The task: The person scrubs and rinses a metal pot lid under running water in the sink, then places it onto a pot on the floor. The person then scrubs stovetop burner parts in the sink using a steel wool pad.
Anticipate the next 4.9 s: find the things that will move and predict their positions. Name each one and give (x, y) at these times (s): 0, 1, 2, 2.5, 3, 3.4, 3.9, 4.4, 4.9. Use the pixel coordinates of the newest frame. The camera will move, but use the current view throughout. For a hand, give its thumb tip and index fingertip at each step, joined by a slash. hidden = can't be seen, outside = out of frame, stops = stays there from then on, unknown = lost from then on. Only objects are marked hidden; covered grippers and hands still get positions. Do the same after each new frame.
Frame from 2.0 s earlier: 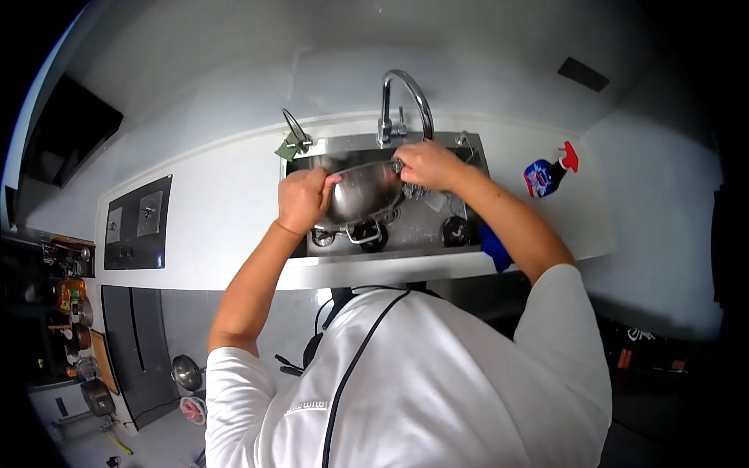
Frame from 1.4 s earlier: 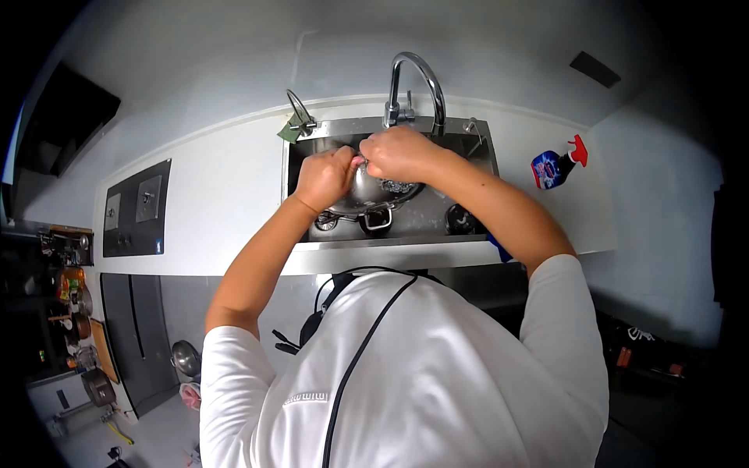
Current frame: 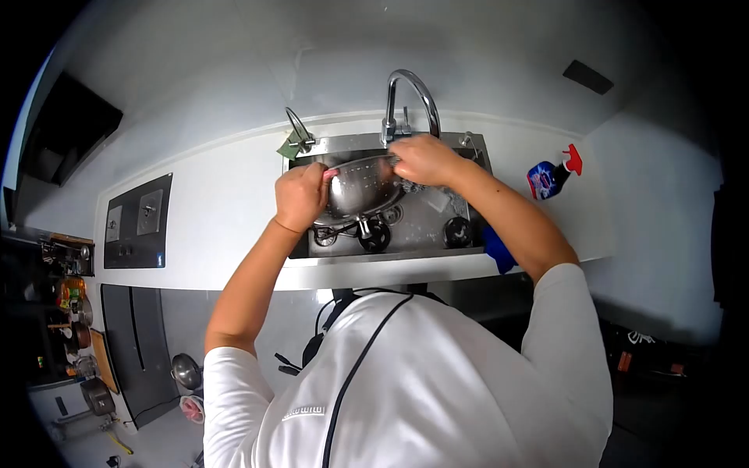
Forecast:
stainless steel pot lid: (358, 190) (356, 194) (357, 195) (348, 189) (334, 188) (341, 188) (344, 181) (341, 178) (336, 180)
steel wool pad: (411, 186) (393, 187) (375, 196) (402, 175) (387, 172) (377, 169) (394, 160) (384, 154) (397, 170)
left hand: (335, 166)/(322, 172) (330, 175)/(320, 179) (330, 169)/(320, 171) (320, 167)/(310, 173) (289, 166)/(286, 176) (307, 165)/(301, 171) (289, 155)/(291, 170) (291, 151)/(289, 167) (272, 157)/(287, 168)
right hand: (396, 165)/(401, 157) (387, 167)/(388, 159) (349, 179)/(356, 169) (381, 160)/(382, 150) (362, 152)/(363, 143) (353, 156)/(353, 149) (370, 137)/(373, 135) (359, 133)/(361, 130) (393, 143)/(388, 142)

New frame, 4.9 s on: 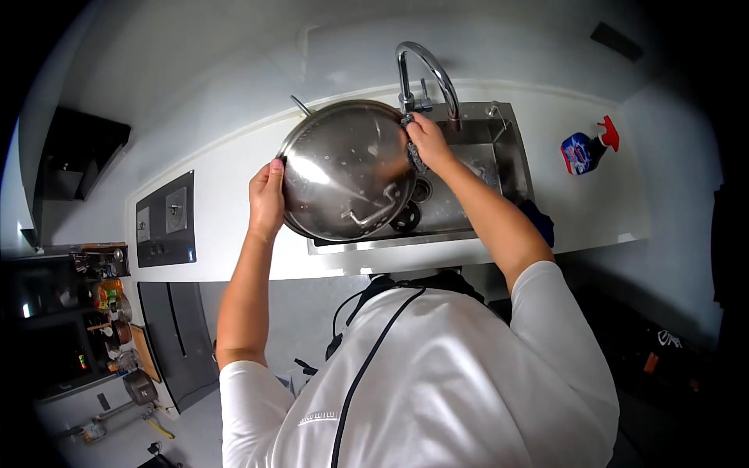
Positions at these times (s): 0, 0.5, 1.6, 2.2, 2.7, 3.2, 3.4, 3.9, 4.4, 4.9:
stainless steel pot lid: (348, 171) (352, 168) (374, 169) (401, 173) (398, 191) (424, 189) (425, 177) (431, 187) (447, 168) (469, 169)
steel wool pad: (415, 152) hidden (433, 183) (437, 197) (448, 199) (474, 196) (449, 208) hidden hidden hidden
left hand: (275, 157)/(294, 164) (308, 155)/(323, 171) (308, 159)/(328, 163) (339, 163)/(359, 161) (335, 175)/(357, 176) (361, 183)/(383, 183) (378, 174)/(397, 174) (386, 167)/(403, 172) (412, 141)/(429, 149) (435, 139)/(451, 151)
right hand: (408, 123)/(403, 123) (358, 143)/(371, 113) (432, 147)/(427, 142) (437, 189)/(455, 165) (452, 166)/(446, 167) (479, 165)/(471, 171) (469, 182)/(472, 185) (471, 140)/(470, 128) (441, 116)/(442, 102) (445, 139)/(451, 126)

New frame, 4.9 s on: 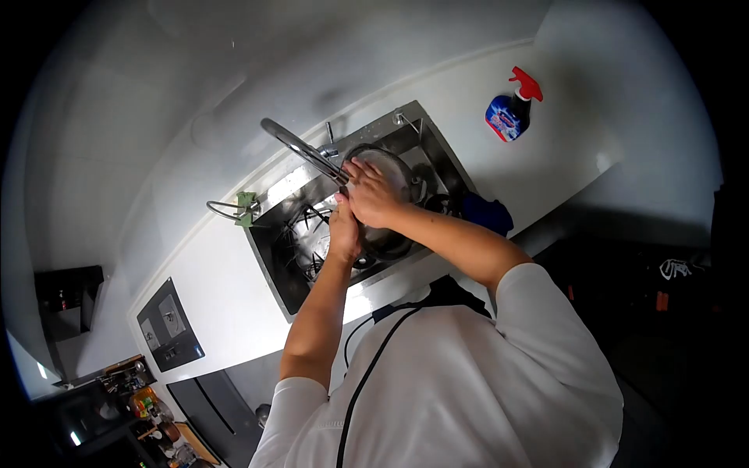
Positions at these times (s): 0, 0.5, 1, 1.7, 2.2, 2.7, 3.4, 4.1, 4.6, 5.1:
stainless steel pot lid: (384, 204) (369, 214) (369, 210) (357, 214) (378, 204) (390, 193) (363, 217) (352, 220) (379, 203) (392, 200)
left hand: (337, 192)/(362, 193) (330, 201)/(351, 214) (320, 209)/(344, 211) (309, 226)/(324, 221) (339, 227)/(346, 225) (359, 223)/(363, 222) (344, 261)/(350, 259) (329, 261)/(333, 259) (354, 236)/(351, 235) (381, 221)/(377, 214)
right hand: (345, 188)/(349, 170) (350, 201)/(341, 179) (409, 187)/(412, 197) (381, 186)/(380, 187) (388, 176)/(388, 172) (389, 165)/(389, 157) (358, 205)/(359, 193) (348, 230)/(349, 217) (403, 196)/(405, 187) (423, 189)/(417, 193)

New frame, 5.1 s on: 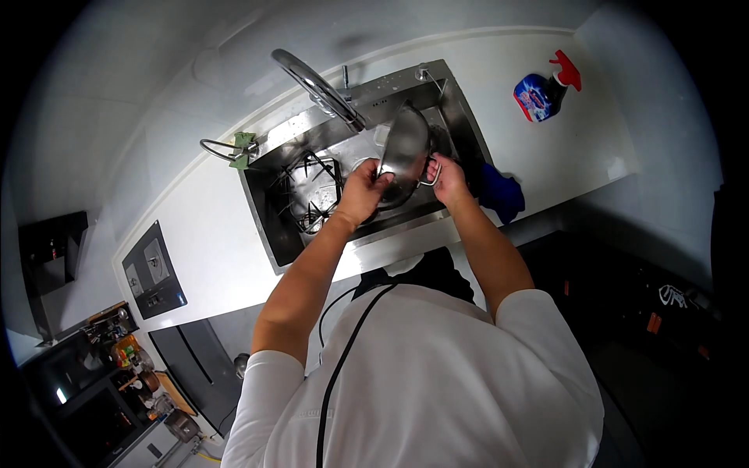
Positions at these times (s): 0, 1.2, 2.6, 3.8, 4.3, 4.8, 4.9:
stainless steel pot lid: (404, 157) (414, 141) (414, 136) (356, 166) (410, 167) (442, 152) (439, 143)
left hand: (390, 177)/(388, 170) (362, 128)/(366, 118) (379, 168)/(380, 167) (301, 167)/(298, 167) (355, 187)/(361, 189) (392, 170)/(397, 171) (386, 164)/(386, 164)
right hand: (437, 151)/(430, 154) (460, 185)/(459, 170) (468, 135)/(467, 116) (410, 163)/(409, 163) (463, 143)/(472, 144) (489, 144)/(501, 135) (494, 144)/(504, 137)

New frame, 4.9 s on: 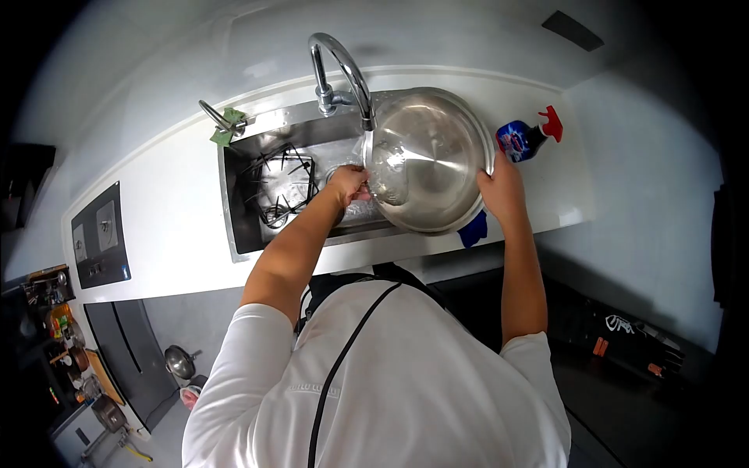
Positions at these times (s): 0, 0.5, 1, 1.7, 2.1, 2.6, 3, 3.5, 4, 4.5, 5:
stainless steel pot lid: (428, 161) (381, 139) (358, 185) (374, 153) (355, 179) (355, 159) (366, 168) (374, 158) (334, 177) (306, 171) (287, 167)
left hand: (370, 171)/(369, 172) (325, 140)/(315, 134) (298, 193)/(298, 195) (313, 154)/(306, 150) (379, 225)/(366, 204) (330, 148)/(337, 159) (315, 166)/(339, 166) (336, 196)/(348, 197) (296, 202)/(301, 203) (278, 169)/(280, 171) (262, 173)/(259, 175)
right hand: (482, 170)/(491, 166) (414, 163)/(416, 157) (412, 173)/(414, 176) (422, 171)/(422, 165) (400, 162)/(398, 164) (399, 160)/(398, 166) (389, 147)/(390, 154) (367, 169)/(376, 170) (355, 167)/(357, 174) (345, 172)/(342, 174) (355, 93)/(359, 79)

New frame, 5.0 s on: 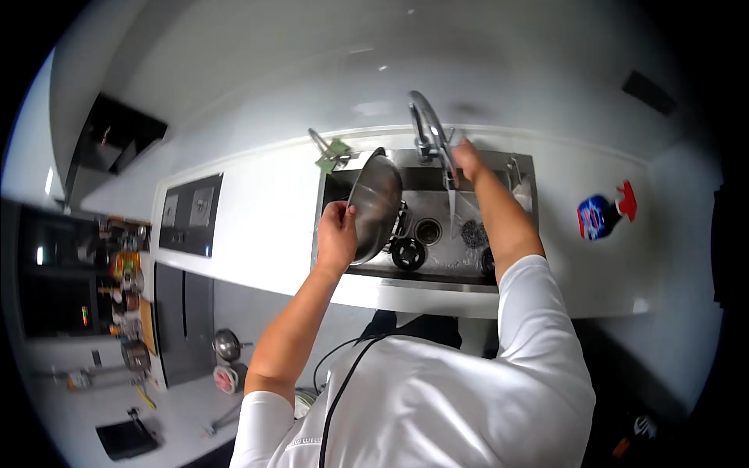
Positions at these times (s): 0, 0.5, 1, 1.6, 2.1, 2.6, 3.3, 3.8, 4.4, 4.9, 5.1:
stainless steel pot lid: (374, 207) (368, 205) (381, 205) (364, 265) (295, 262) (165, 302) (182, 355) (207, 350) (216, 348) (218, 348) (211, 348)
chrome faucet lever: (452, 138) (412, 142) hidden hidden hidden hidden hidden hidden hidden hidden hidden
left hand: (352, 207)/(349, 209) (357, 215)/(352, 218) (348, 230)/(343, 229) (315, 281)/(315, 270) (194, 349)/(200, 344) (206, 403)/(210, 403) (180, 359)/(185, 358) (199, 352)/(205, 347) (210, 350)/(216, 347) (210, 350)/(215, 348) (203, 352)/(209, 351)
right hand: (451, 149)/(457, 135) (434, 214)/(434, 226) (416, 218)/(414, 222) (402, 207)/(399, 220) (295, 224)/(291, 238) (153, 284)/(155, 288) (181, 350)/(183, 351) (210, 347)/(213, 347) (217, 348)/(220, 348) (222, 348)/(224, 347) (209, 345)/(211, 344)

